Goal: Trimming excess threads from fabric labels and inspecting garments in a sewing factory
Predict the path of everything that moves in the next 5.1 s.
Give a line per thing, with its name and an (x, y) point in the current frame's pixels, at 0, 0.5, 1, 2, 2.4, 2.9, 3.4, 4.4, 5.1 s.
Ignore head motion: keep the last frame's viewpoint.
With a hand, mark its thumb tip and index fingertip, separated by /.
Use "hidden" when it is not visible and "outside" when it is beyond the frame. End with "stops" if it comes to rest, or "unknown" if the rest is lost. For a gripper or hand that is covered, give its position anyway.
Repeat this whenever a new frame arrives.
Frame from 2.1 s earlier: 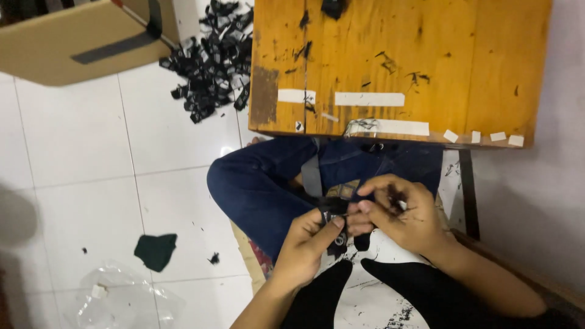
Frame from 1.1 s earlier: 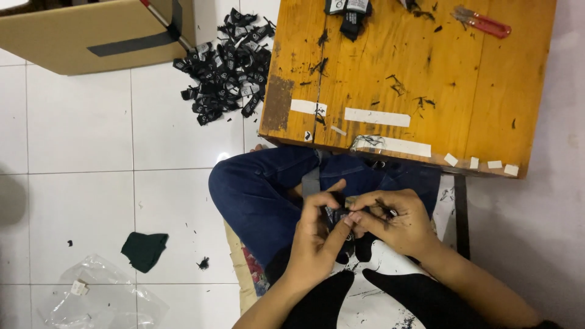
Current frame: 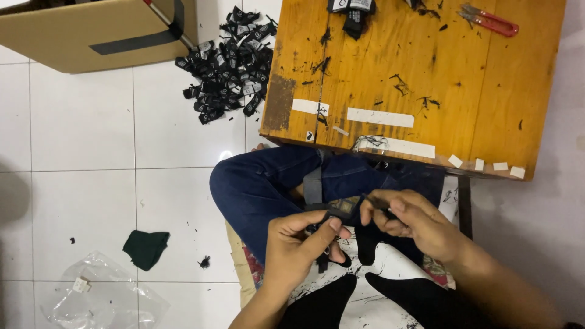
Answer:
black fabric label with white print: (331, 225) (318, 227) (319, 227) (320, 227) (322, 226) (323, 225) (323, 227) (329, 229) (333, 230)
black thread snips: (384, 210) (352, 212) (347, 216) (345, 218) (346, 217) (346, 216) (347, 218) stops
right hand: (390, 201)/(364, 225) (360, 208)/(367, 238) (353, 212)/(365, 241) (349, 210)/(363, 241) (350, 209)/(365, 238) (350, 209)/(363, 239) (351, 210)/(362, 238) (350, 208)/(362, 237) (351, 210)/(360, 242)

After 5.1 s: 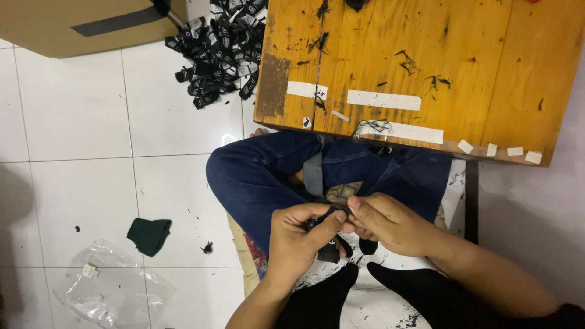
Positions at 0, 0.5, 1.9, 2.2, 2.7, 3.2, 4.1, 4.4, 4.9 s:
black thread snips: (350, 215) (390, 199) (393, 188) (358, 205) (354, 207) (351, 207) stops
left hand: (345, 215)/(349, 219) (335, 207)/(350, 201) (343, 213)/(351, 215) (342, 213)/(347, 211) (338, 209)/(346, 218) (338, 211)/(344, 217) (338, 211)/(345, 215) (340, 212)/(347, 216) (342, 214)/(348, 219)
right hand: (351, 203)/(361, 236) (349, 208)/(352, 200) (370, 187)/(362, 201) (360, 198)/(375, 229) (355, 197)/(379, 228) (352, 199)/(376, 229) (352, 199)/(374, 227) stops

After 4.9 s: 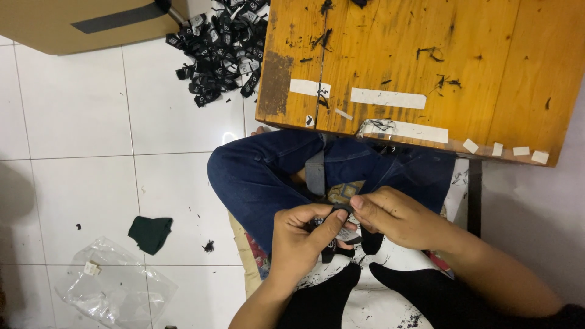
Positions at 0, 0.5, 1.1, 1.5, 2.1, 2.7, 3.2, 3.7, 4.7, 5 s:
black thread snips: (353, 210) (353, 214) (355, 212) (355, 212) (355, 213) (354, 213) (362, 197) (382, 237) (390, 199) (387, 199)
left hand: (346, 214)/(352, 219) (348, 215)/(353, 221) (349, 216)/(356, 217) (348, 216)/(355, 222) (349, 217)/(357, 224) (350, 217)/(356, 223) (347, 213)/(354, 213) (326, 212)/(335, 187) (344, 222)/(341, 210) (342, 220)/(331, 214)
right hand: (353, 202)/(374, 231) (353, 203)/(376, 232) (355, 201)/(374, 234) (356, 202)/(377, 233) (353, 203)/(371, 233) (353, 203)/(371, 234) (368, 187)/(365, 219) (345, 248)/(342, 244) (356, 204)/(352, 199) (352, 213)/(351, 205)

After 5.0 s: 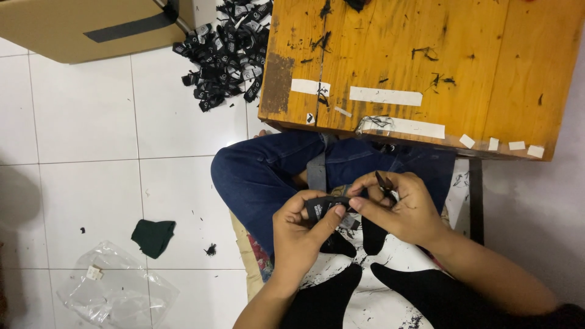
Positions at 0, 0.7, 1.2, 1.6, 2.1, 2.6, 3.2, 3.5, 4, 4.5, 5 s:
black fabric label with white print: (329, 208) (327, 219) (330, 233) (321, 225) (330, 203) (333, 201) (339, 222) (339, 228) (339, 243) stops
black thread snips: (386, 187) (379, 199) (377, 207) (409, 179) (367, 195) (367, 192) (364, 194) (358, 185) (374, 188) (365, 216) (357, 216)
left hand: (342, 209)/(332, 204) (338, 218)/(330, 210) (344, 235)/(333, 228) (335, 226)/(329, 218) (319, 196)/(318, 169) (341, 195)/(319, 165) (344, 212)/(317, 170) (347, 219)/(317, 172) (348, 230)/(348, 210) (349, 235)/(346, 208) (351, 232)/(345, 204)
right hand: (352, 202)/(351, 194) (349, 211)/(347, 205) (358, 212)/(353, 214) (395, 180)/(394, 196) (343, 214)/(343, 196) (339, 207)/(344, 193) (341, 213)/(335, 201) (340, 200)/(341, 206) (385, 176)/(356, 200) (361, 202)/(371, 229) (355, 199)/(368, 226)

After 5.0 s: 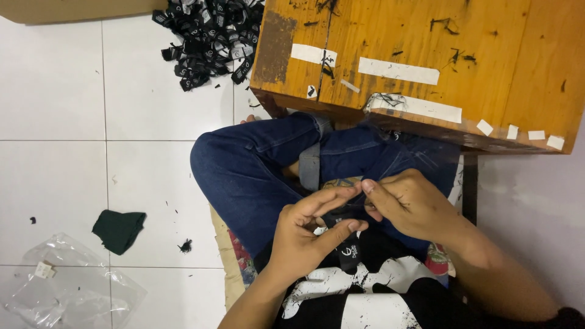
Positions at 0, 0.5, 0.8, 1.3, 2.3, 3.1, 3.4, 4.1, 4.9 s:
black thread snips: (364, 207) (358, 201) (356, 201) (356, 199) (463, 152) (430, 207) stops
left hand: (359, 225)/(354, 191) (356, 223)/(351, 189) (354, 221)/(349, 187) (355, 218)/(350, 186) (287, 166)/(270, 132) (261, 118)/(224, 133) (267, 153)/(238, 127) (274, 143)/(246, 125) (272, 147)/(244, 126)
right hand: (364, 187)/(375, 220) (361, 187)/(369, 217) (359, 186)/(366, 215) (358, 185)/(374, 218) (448, 146)/(458, 129) (387, 213)/(441, 169) (477, 172)/(453, 166) (467, 192)/(465, 187) (512, 182)/(495, 200)

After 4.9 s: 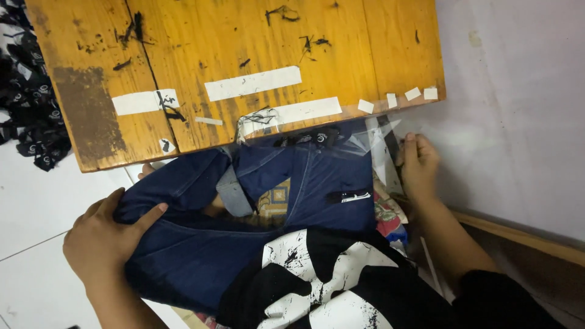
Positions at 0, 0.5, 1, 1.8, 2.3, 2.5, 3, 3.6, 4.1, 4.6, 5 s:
black thread snips: (349, 196) (349, 196) (349, 196) (353, 195) (355, 194) (356, 194) (374, 175) (312, 255) (288, 257) (283, 247) (281, 248)
black fabric label with white tag: outside outside outside (120, 139) (128, 254) (191, 252) (234, 220) (269, 257) (269, 264) (261, 250) (269, 256)
left hand: (165, 205)/(123, 193) (164, 208)/(122, 193) (54, 223)/(21, 215) outside (130, 252)/(136, 229) (191, 245)/(197, 239) (242, 221)/(246, 212) (275, 259)/(278, 258) (253, 254)/(251, 295) (249, 272)/(269, 248) (268, 263)/(285, 275)
right hand: (411, 135)/(404, 157) (345, 183)/(342, 183) (338, 208)/(336, 185) (358, 159)/(368, 141) (401, 152)/(403, 171) (328, 208)/(358, 191) (368, 162)/(372, 153) (290, 260)/(298, 240) (276, 245)/(282, 240) (278, 242)/(281, 236) (279, 259)/(274, 240)

